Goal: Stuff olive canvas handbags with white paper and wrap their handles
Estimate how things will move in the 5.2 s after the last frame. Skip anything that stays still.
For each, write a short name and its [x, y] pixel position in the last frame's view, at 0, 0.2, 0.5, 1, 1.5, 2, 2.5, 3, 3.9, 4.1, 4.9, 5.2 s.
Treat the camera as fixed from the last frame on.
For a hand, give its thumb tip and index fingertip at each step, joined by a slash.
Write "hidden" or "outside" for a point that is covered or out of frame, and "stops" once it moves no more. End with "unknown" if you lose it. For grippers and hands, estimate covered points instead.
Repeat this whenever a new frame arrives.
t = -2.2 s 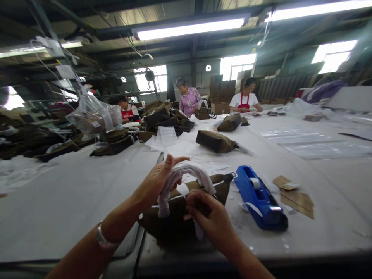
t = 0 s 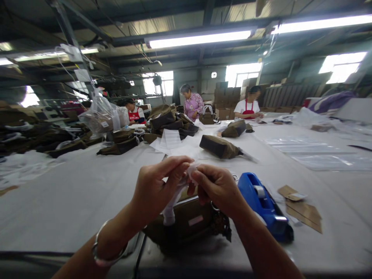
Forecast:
olive canvas handbag with charm: [185, 219] [185, 222] [187, 218] [186, 217] [199, 216] [182, 192] [178, 194] [175, 194] [178, 192] [180, 193] [178, 193] [177, 193]
white serrated wrapping strip: [191, 170] [192, 169] [191, 171] [186, 167] [204, 184] [185, 180] [186, 169] [184, 180] [187, 182] [190, 181] [189, 184] [188, 186]
left hand: [186, 167]/[192, 163] [187, 165]/[192, 163] [193, 167]/[194, 160] [181, 153]/[176, 148] [204, 183]/[200, 174] [202, 207]/[216, 209] [203, 203]/[206, 188] [205, 201]/[202, 193] [196, 183]/[201, 179] [199, 183]/[209, 183] unknown
right hand: [190, 171]/[187, 184] [190, 172]/[190, 185] [192, 169]/[196, 168] [200, 185]/[193, 185] [211, 191]/[211, 175] [253, 217]/[247, 211] [238, 212]/[232, 205] [213, 210]/[215, 204] [219, 203]/[215, 200] [216, 182]/[211, 183] [216, 177]/[213, 180] [218, 201]/[222, 198]

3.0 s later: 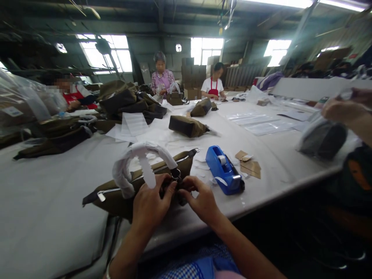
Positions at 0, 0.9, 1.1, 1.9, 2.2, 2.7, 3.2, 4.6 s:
olive canvas handbag with charm: [137, 186] [140, 183] [142, 184] [139, 184] [139, 184] [141, 186] [145, 188] [146, 176]
white serrated wrapping strip: [146, 168] [151, 170] [154, 167] [153, 171] [153, 173] [153, 181] [160, 177] [155, 168]
left hand: [172, 183]/[169, 176] [161, 168]/[167, 162] [163, 167]/[175, 165] unknown
right hand: [181, 190]/[183, 183] [187, 182]/[183, 180] [182, 162]/[178, 164] [181, 157]/[180, 161] [186, 179]/[190, 176] [183, 190]/[181, 188] [187, 179]/[185, 176] [186, 179]/[183, 176]

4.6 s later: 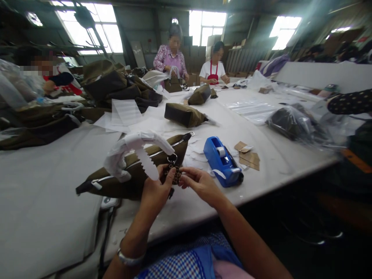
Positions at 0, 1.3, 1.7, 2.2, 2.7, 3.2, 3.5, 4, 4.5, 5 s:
white serrated wrapping strip: [146, 162] [152, 163] [150, 167] [147, 165] [147, 167] [147, 169] [146, 170] [142, 168] stops
left hand: [174, 169]/[172, 168] [170, 172]/[171, 170] [170, 171]/[171, 172] [171, 172]/[171, 170] [168, 169]/[170, 175] [168, 171]/[169, 176] [169, 172]/[171, 175] [170, 174]/[171, 170] [172, 177]/[171, 171] [164, 172]/[167, 170]
right hand: [182, 175]/[178, 170] [202, 195]/[200, 199] [190, 189]/[186, 192] [203, 195]/[198, 197] [180, 187]/[176, 187] [203, 170]/[205, 159] [180, 182]/[173, 174] [194, 179]/[189, 177] [189, 178]/[184, 177] [184, 178]/[180, 178]

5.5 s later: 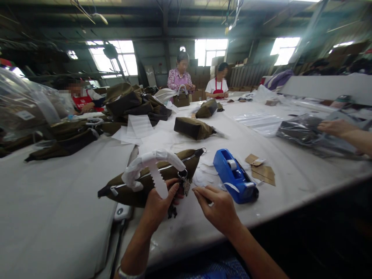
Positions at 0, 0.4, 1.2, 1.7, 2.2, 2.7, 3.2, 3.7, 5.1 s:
white serrated wrapping strip: [158, 180] [158, 182] [157, 181] [157, 183] [158, 182] [158, 184] [161, 193] [162, 195] [162, 198]
left hand: [180, 184]/[180, 180] [180, 185]/[181, 181] [180, 186]/[180, 180] [183, 190]/[181, 180] [179, 185]/[181, 179] [182, 185]/[185, 180] [178, 187]/[178, 189] [179, 186]/[178, 181] [181, 189]/[178, 183]
right hand: [197, 192]/[192, 191] [193, 186]/[189, 184] [188, 185]/[186, 182] [187, 185]/[186, 183] [190, 185]/[186, 181] [190, 184]/[187, 179] [188, 189]/[185, 182] [190, 184]/[188, 185] [190, 186]/[187, 188]

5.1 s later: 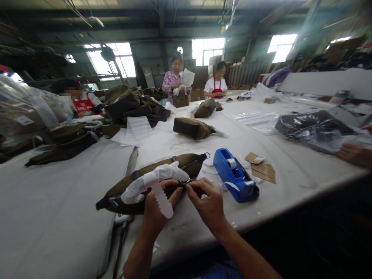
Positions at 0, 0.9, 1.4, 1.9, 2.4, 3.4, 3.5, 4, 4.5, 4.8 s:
white serrated wrapping strip: [162, 199] [162, 199] [163, 198] [162, 202] [161, 199] [152, 183] [151, 181] [152, 176] [154, 190] [153, 191]
left hand: [180, 190]/[178, 184] [181, 190]/[178, 185] [180, 193]/[184, 189] [181, 191]/[184, 188] [184, 190]/[187, 186] [176, 172]/[175, 169] [177, 172]/[175, 169] [188, 180]/[190, 179] [190, 182]/[189, 173] [189, 183]/[189, 174]
right hand: [189, 186]/[187, 189] [189, 186]/[187, 189] [187, 186]/[184, 186] [186, 188]/[182, 186] [191, 185]/[183, 186] [208, 178]/[205, 177] [212, 179]/[209, 178] [198, 179]/[194, 176] [194, 180]/[194, 178] [193, 182]/[192, 181]

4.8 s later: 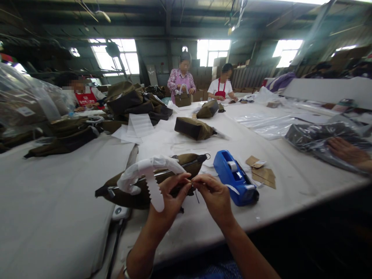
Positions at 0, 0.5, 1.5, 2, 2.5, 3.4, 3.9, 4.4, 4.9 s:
olive canvas handbag with charm: [145, 182] [145, 182] [148, 182] [144, 181] hidden hidden hidden [156, 166] [144, 182]
white serrated wrapping strip: [153, 190] [154, 189] [149, 192] [156, 195] hidden hidden hidden [153, 170] [155, 190]
white paper sheet: hidden hidden [186, 148] [179, 146] [177, 144] [210, 210] [206, 199] [190, 218] [192, 224]
left hand: [190, 184]/[190, 175] [187, 182]/[185, 180] [182, 189]/[180, 181] [174, 181]/[177, 180] unknown
right hand: [194, 183]/[193, 182] [198, 180]/[194, 179] [193, 186]/[188, 180] [190, 143]/[192, 141] [188, 138]/[190, 136] [208, 191]/[208, 191] [201, 200]/[207, 168] [201, 213]/[188, 202] [196, 195]/[191, 195]

